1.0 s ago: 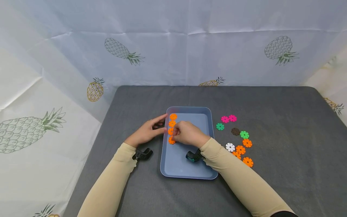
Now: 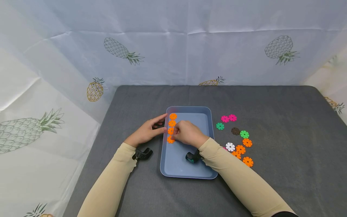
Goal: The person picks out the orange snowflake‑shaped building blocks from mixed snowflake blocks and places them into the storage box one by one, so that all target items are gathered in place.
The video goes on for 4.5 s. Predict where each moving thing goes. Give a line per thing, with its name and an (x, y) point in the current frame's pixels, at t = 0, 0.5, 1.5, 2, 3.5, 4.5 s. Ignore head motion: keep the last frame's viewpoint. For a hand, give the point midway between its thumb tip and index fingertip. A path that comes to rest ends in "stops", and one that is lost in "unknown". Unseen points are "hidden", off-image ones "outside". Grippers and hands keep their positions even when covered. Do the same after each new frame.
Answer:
right hand: (173, 140) (174, 139) (182, 140) (198, 137) (227, 164) (230, 163)

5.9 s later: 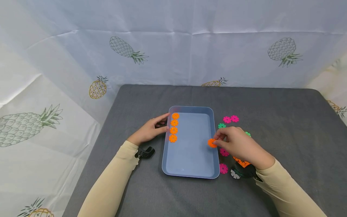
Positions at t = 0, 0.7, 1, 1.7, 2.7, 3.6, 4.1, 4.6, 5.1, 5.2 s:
orange snowflake block: (213, 143) (187, 142) (181, 143) (173, 148) stops
right hand: (215, 145) (191, 143) (184, 144) (176, 148) (175, 146) (176, 144) (183, 142) (201, 144) (223, 147) (225, 147)

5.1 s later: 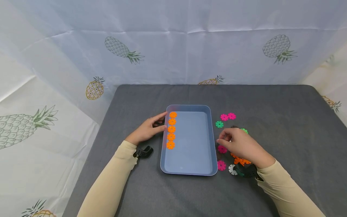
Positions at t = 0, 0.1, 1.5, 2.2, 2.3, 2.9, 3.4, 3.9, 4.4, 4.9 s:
orange snowflake block: (234, 155) (234, 155) (233, 154) (228, 148) (225, 146) (209, 138) (197, 136) (182, 140) (173, 150) (171, 155)
right hand: (220, 144) (222, 145) (235, 157) (231, 151) (229, 148) (213, 139) (200, 137) (185, 142) (175, 151) (174, 156)

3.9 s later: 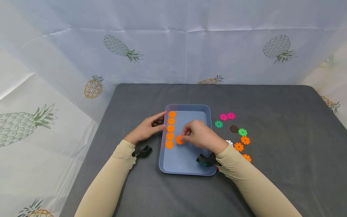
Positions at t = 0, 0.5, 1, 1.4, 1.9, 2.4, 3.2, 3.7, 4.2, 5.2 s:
orange snowflake block: (180, 140) (171, 149) (170, 154) stops
right hand: (183, 142) (174, 150) (172, 155) (173, 155) (172, 154) (174, 155) (190, 148) (202, 145) (217, 142) (238, 148)

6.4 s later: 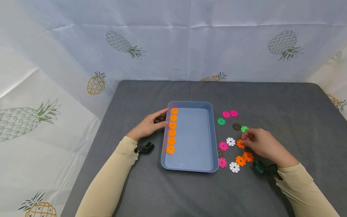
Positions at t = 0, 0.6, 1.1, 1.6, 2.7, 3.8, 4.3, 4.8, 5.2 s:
orange snowflake block: (241, 143) (234, 136) (222, 131) (209, 130) (177, 148) (171, 160) stops
right hand: (243, 144) (236, 137) (226, 132) (213, 131) (180, 147) (173, 158) stops

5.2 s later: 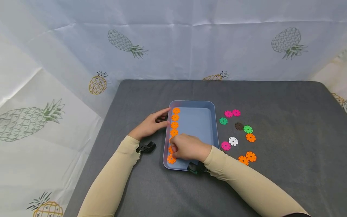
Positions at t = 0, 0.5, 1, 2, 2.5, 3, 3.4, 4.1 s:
right hand: (176, 157) (179, 155) (189, 152) (221, 146) (240, 139) (252, 136) (253, 140) (251, 140)

